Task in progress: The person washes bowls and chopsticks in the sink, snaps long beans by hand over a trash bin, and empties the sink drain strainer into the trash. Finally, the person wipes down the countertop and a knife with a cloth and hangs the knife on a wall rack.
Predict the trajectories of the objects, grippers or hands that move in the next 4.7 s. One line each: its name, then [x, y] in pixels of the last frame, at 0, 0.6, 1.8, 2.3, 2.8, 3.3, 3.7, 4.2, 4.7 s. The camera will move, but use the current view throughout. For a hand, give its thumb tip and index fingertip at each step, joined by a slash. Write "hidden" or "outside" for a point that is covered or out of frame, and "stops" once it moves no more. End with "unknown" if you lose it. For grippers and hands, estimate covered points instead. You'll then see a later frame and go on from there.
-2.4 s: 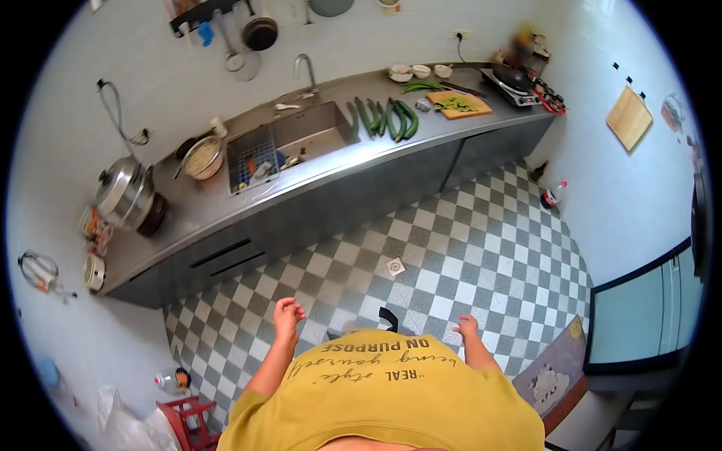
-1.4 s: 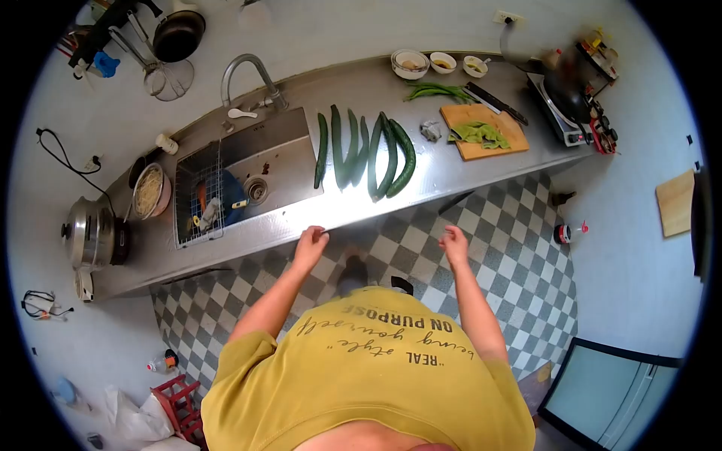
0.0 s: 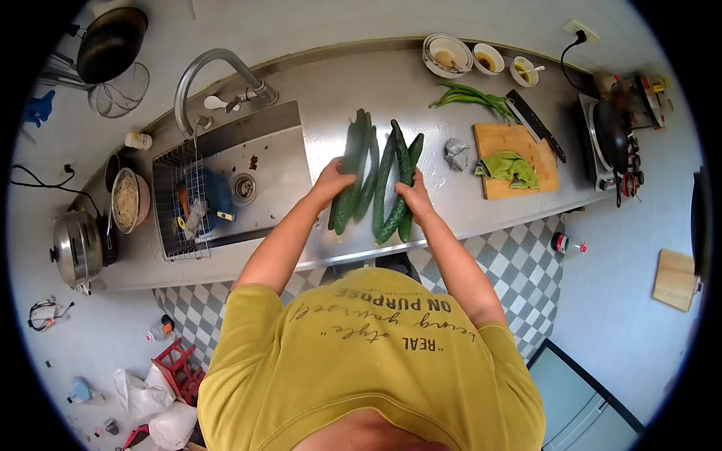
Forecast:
bunch of cucumbers: [376, 178] [383, 182] [390, 92] [391, 97] [387, 92] stops
silver-grey scouring cloth: [456, 153] [456, 153] hidden hidden [463, 139] [438, 159] [409, 177] [307, 207] [259, 218]
green dishcloth: [509, 168] [509, 168] [509, 168] [509, 168] [509, 168] [503, 167] [471, 150] [452, 135] [383, 176]
left hand: [354, 178]/[347, 158] [377, 183]/[365, 159] [399, 86]/[375, 82] [384, 87]/[364, 85] [367, 127]/[356, 112] [418, 188]/[437, 176] [407, 185]/[415, 173] [307, 215]/[303, 202] [258, 233]/[252, 219]
right hand: [397, 185]/[408, 167] [391, 187]/[395, 175] [401, 66]/[398, 72] [450, 117]/[455, 102] [467, 145]/[471, 134] [505, 164]/[513, 157] [458, 167]/[470, 143] [453, 159]/[444, 140] [360, 202]/[372, 174]

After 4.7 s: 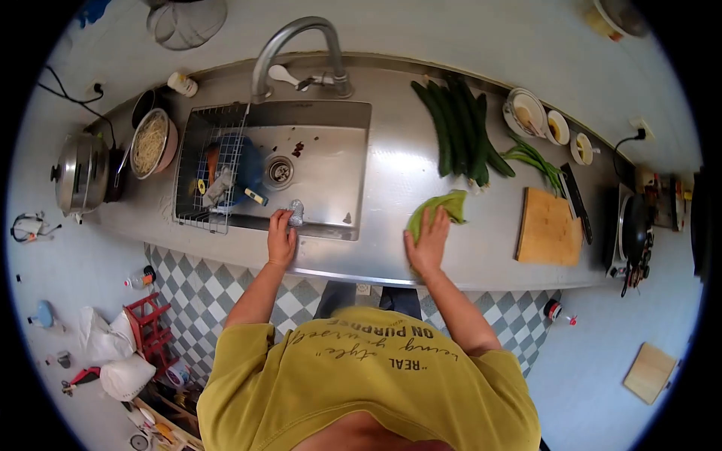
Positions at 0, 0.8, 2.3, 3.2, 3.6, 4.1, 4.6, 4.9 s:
silver-grey scouring cloth: [294, 212] [250, 220] stops
green dishcloth: [437, 212] [391, 131] stops
left hand: [291, 229]/[291, 213] [238, 234]/[233, 217] stops
right hand: [409, 232]/[430, 208] [310, 165]/[305, 159] [308, 176]/[303, 176] [286, 179]/[283, 179] [282, 182]/[276, 179] [297, 187]/[293, 189] [283, 173]/[278, 170] [282, 185]/[278, 177]

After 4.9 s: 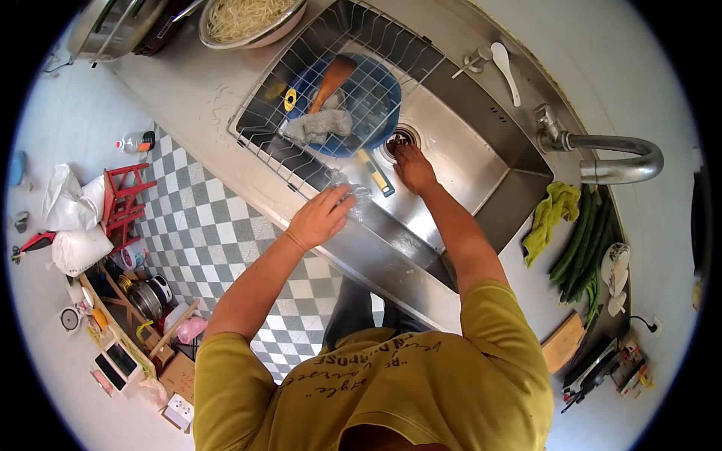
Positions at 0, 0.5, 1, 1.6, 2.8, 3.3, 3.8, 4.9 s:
silver-grey scouring cloth: [351, 196] [351, 195] [351, 194] [327, 154] [304, 143] [304, 143] [304, 143] hidden
metal sink drain strainer: [400, 143] [401, 144] [419, 160] [458, 253] [447, 323] [348, 355] [266, 399] [226, 441]
left hand: [342, 216]/[353, 198] [341, 218]/[352, 200] [341, 216]/[353, 200] [328, 199]/[336, 175] [433, 321]/[442, 310] [346, 371]/[355, 357] [273, 395]/[275, 385] [331, 438]/[330, 435]
right hand: [398, 165]/[396, 150] [397, 161]/[398, 157] [424, 178]/[423, 176] [457, 275]/[455, 268] [469, 349]/[471, 344] [458, 218]/[455, 206] [284, 417]/[276, 422] [224, 438]/[225, 440]

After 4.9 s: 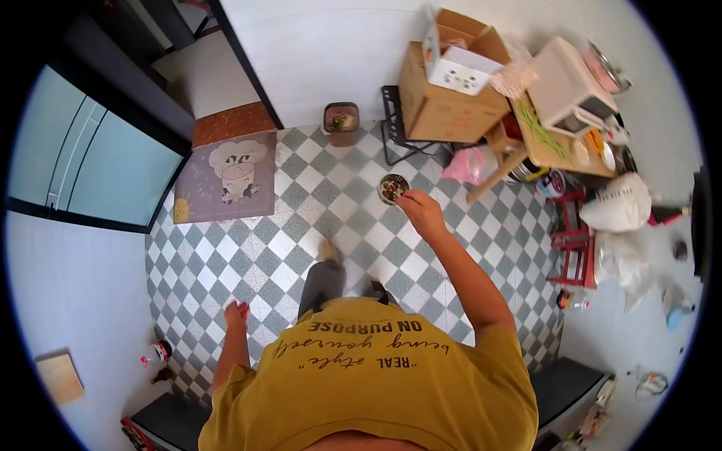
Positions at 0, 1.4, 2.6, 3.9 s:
metal sink drain strainer: [394, 188] [337, 109] [339, 62] [371, 27]
left hand: [232, 301]/[239, 302] [263, 255]/[266, 258] [244, 211]/[246, 210] [358, 31]/[355, 30]
right hand: [405, 206]/[402, 201] [344, 111]/[343, 111] [347, 71]/[345, 66] [364, 33]/[362, 30]

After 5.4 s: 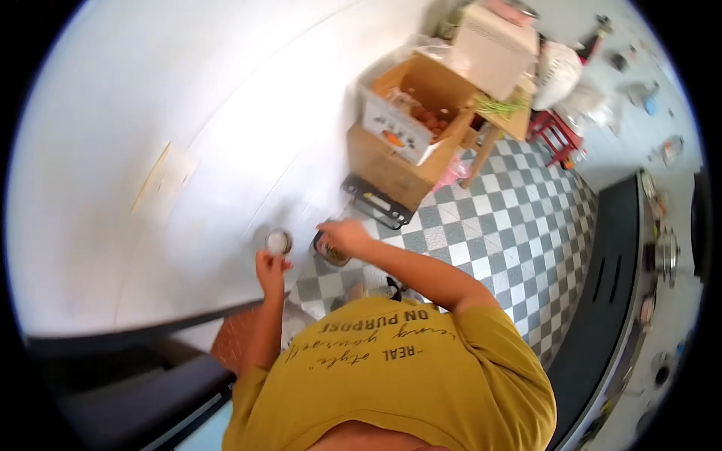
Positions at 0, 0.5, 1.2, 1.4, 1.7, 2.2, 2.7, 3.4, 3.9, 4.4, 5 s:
metal sink drain strainer: [278, 241] [324, 239] [589, 338] [602, 346] [618, 354] [621, 380] [614, 360] stops
left hand: [278, 255]/[273, 257] [320, 248]/[315, 249] [586, 336]/[586, 334] [601, 343]/[602, 340] [619, 348]/[619, 346] [624, 337]/[624, 337] stops
right hand: [327, 238]/[323, 231] [369, 238]/[369, 231] [589, 343]/[585, 344] [600, 352]/[597, 352] [613, 360]/[611, 361] [618, 385]/[616, 385] [612, 364]/[610, 366] [607, 360]/[604, 362] [611, 400]/[612, 404] [610, 397]/[611, 398] [613, 398]/[616, 397]

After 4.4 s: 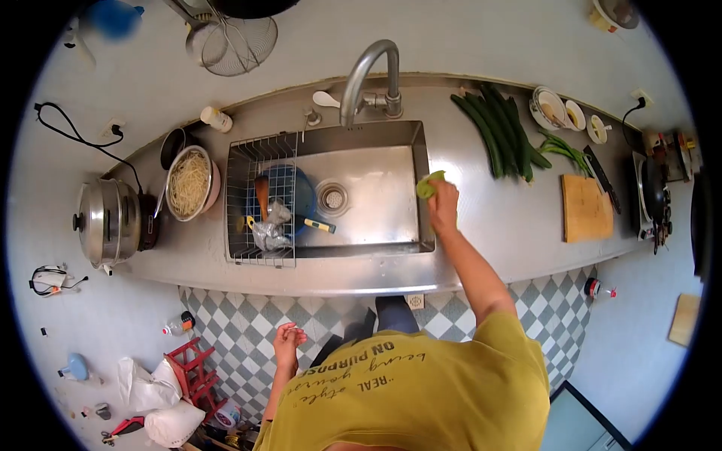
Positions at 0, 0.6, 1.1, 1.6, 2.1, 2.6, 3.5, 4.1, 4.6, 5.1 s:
green dishcloth: [430, 185] [415, 109] [440, 237] [301, 257] [191, 240] [217, 262] [396, 268] [498, 254] [523, 203] [478, 261]
left hand: [294, 330]/[294, 324] [286, 339]/[287, 336] [280, 323]/[281, 318] [222, 334]/[222, 329] [211, 369]/[211, 366] [203, 347]/[204, 343] [273, 327]/[275, 323] [334, 285]/[337, 281] [379, 302]/[380, 298] [395, 307]/[397, 302]
right hand: [432, 198]/[433, 181] [419, 125]/[414, 110] [436, 260]/[439, 240] [297, 275]/[297, 258] [195, 256]/[190, 246] [220, 285]/[212, 274] [391, 281]/[393, 267] [502, 259]/[524, 255] [532, 207]/[540, 196] [490, 255]/[486, 248]

